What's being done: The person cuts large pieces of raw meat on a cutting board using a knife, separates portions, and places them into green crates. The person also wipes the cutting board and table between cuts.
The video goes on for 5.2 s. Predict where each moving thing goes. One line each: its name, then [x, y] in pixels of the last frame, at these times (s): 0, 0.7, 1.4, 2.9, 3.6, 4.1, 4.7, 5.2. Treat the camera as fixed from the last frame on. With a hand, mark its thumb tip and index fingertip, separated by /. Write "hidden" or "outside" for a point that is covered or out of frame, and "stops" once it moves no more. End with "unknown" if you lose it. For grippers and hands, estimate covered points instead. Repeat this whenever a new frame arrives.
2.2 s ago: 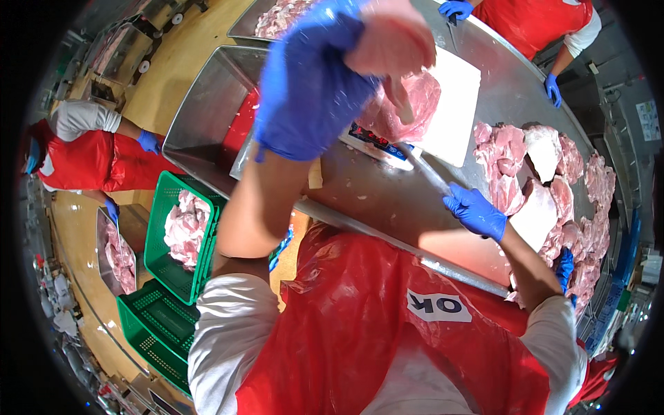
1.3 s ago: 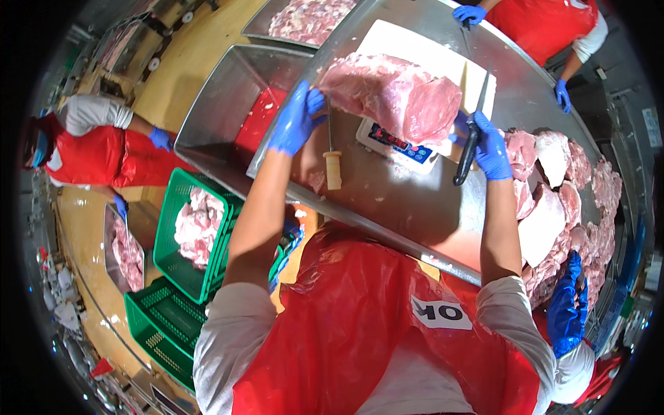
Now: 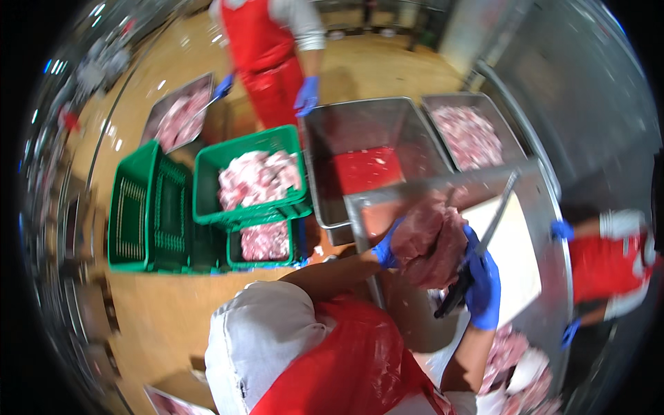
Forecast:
black-handled butcher knife: [479, 249] [438, 231] [449, 366] [434, 368] [455, 335] [444, 351] [444, 345] [457, 334]
large lean chunk of pork: [430, 245] [219, 129] hidden hidden hidden hidden hidden hidden
rounded pink cut of pork: [503, 353] [503, 353] [503, 353] [480, 368] [479, 363] [482, 365] stops
left hand: [447, 226]/[457, 232] [225, 122]/[224, 121] [392, 208]/[402, 207] [447, 348]/[466, 327] [439, 353]/[464, 331] [439, 354]/[456, 333] [439, 354]/[463, 335] [446, 364]/[451, 361]
right hand: [474, 253]/[471, 232] [450, 219]/[443, 208] [448, 363]/[444, 359] [424, 378]/[423, 376] [438, 352]/[440, 350] [433, 365]/[434, 363] [435, 357]/[437, 356] [436, 350]/[441, 342]

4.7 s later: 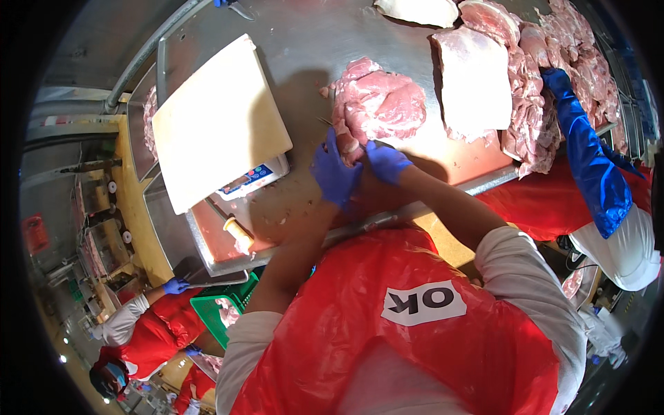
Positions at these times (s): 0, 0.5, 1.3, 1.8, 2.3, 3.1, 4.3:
black-handled butcher knife: [358, 143] [331, 140] [423, 108] [416, 147] [257, 84] [267, 78] hidden
rounded pink cut of pork: [378, 106] [383, 105] [371, 108] [376, 149] [209, 129] [179, 155] [200, 112]
left hand: [360, 162]/[331, 133] [352, 182]/[356, 164] [346, 108]/[326, 93] [357, 160]/[356, 133] [174, 145]/[163, 128] [134, 173]/[118, 166] [211, 144]/[192, 143]
right hand: [374, 156]/[375, 150] [350, 171]/[344, 159] [419, 100]/[417, 103] [414, 161]/[410, 143] [245, 69]/[241, 76] [269, 96]/[273, 92] [232, 142]/[232, 122]

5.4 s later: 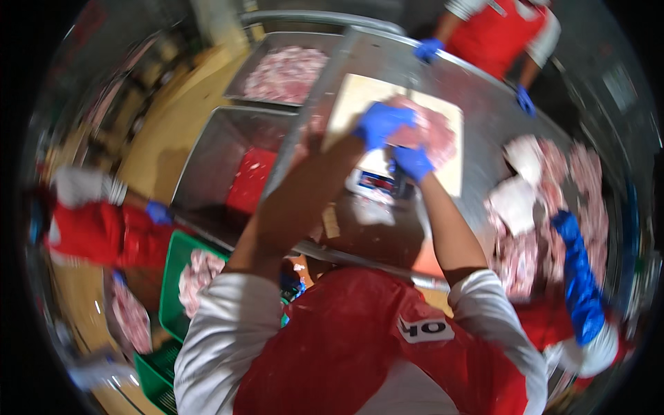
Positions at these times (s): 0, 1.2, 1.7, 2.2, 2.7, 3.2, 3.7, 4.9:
black-handled butcher knife: [396, 171] [458, 189] [487, 241] [466, 279] [455, 280] [445, 278] [455, 278] [534, 229]
rounded pink cut of pork: [420, 130] [374, 75] [374, 75] [386, 77] [382, 75] hidden hidden hidden
large pork slab with white fat side: [513, 204] [513, 204] [513, 204] [513, 204] [513, 204] [513, 204] [513, 204] [500, 212]
left hand: [402, 124]/[409, 118] [383, 109]/[375, 94] [337, 77]/[341, 70] [366, 93]/[378, 83] [363, 69]/[358, 65] outside [503, 106]/[513, 109] [489, 205]/[486, 204]
right hand: [392, 142]/[390, 141] [453, 189]/[451, 191] [482, 243]/[480, 246] [454, 287]/[454, 289] [444, 285]/[442, 288] [436, 283]/[433, 286] [449, 284]/[446, 285] [532, 230]/[528, 232]

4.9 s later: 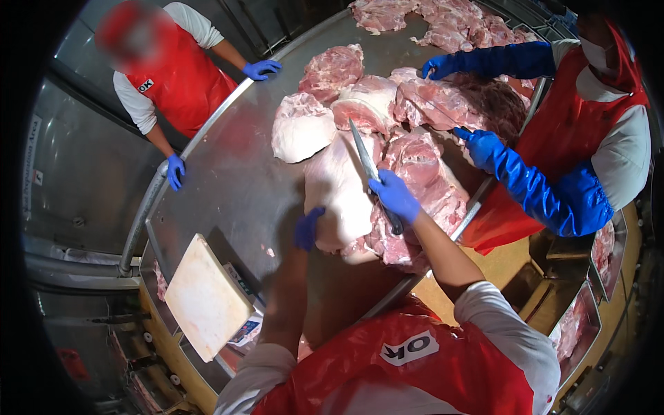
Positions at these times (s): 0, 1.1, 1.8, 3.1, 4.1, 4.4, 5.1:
black-handled butcher knife: [373, 174] [287, 256] [365, 240] [371, 244] [357, 269] [360, 276] [338, 256]
large pork slab with white fat side: [340, 195] [317, 215] [313, 225] [307, 256] [299, 255] [300, 257] [321, 252]
left hand: [319, 217]/[320, 212] [298, 265]/[305, 257] [304, 242]/[301, 222] [307, 299]/[292, 281] [310, 296]/[302, 279] [307, 305]/[298, 290] [300, 244]/[299, 240]
right hand: [371, 182]/[373, 186] [274, 262]/[274, 262] [362, 248]/[362, 246] [371, 257]/[366, 251] [370, 287]/[373, 280] [374, 296]/[378, 292] [356, 274]/[356, 271]

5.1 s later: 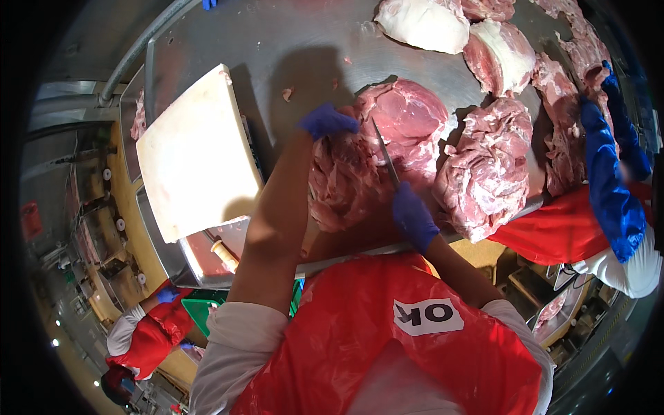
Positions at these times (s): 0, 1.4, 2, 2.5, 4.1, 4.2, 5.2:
black-handled butcher knife: [390, 166] [353, 143] [342, 157] [389, 209] [382, 227] [386, 230] [423, 196]
large pork slab with white fat side: [373, 150] [371, 184] [372, 195] [368, 198] [326, 252] [324, 253] [126, 222]
left hand: [354, 129]/[355, 123] [355, 193]/[346, 175] [356, 190]/[348, 175] [349, 201]/[342, 182] [306, 264]/[297, 236] [304, 267]/[294, 239] [125, 156]/[114, 138]
right hand: [400, 196]/[400, 193] [371, 164]/[373, 160] [383, 192]/[381, 186] [388, 221]/[393, 213] [353, 221]/[345, 208] [361, 226]/[353, 213] [422, 209]/[420, 210]

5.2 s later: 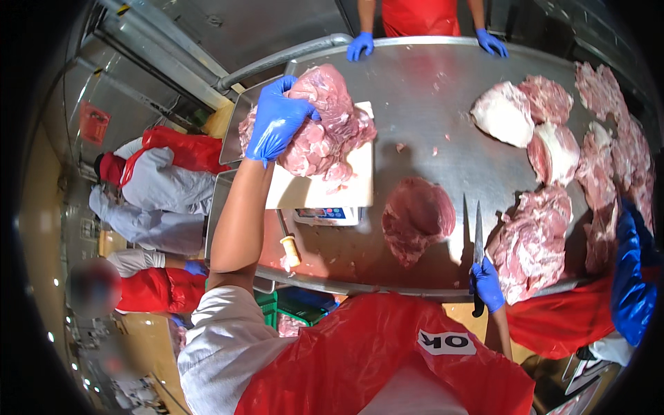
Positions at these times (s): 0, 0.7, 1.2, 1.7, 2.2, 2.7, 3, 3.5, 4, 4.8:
black-handled butcher knife: [478, 254] [468, 227] [316, 109] [326, 144] [430, 198] [343, 149] [318, 160] [342, 182] [372, 198] [373, 204]
large pork slab with white fat side: [324, 124] [309, 157] [299, 159] [309, 149] [301, 158] [301, 158] [307, 151] [299, 153] [298, 159] [295, 153]
left hand: [313, 105]/[310, 90] [246, 129]/[245, 119] [288, 184]/[260, 169] [288, 172]/[300, 131] [237, 151]/[238, 140] [293, 175]/[281, 157] [306, 187]/[299, 178] [298, 192]/[297, 186] [275, 200]/[270, 201] [260, 207]/[261, 198]
right hand: [475, 265]/[474, 266] [462, 236]/[462, 242] [315, 116]/[323, 115] [329, 166]/[331, 164] [423, 206]/[426, 212] [349, 166]/[356, 166] [328, 175]/[333, 169] [350, 192]/[350, 183] [380, 206]/[382, 195] [386, 216]/[380, 203]

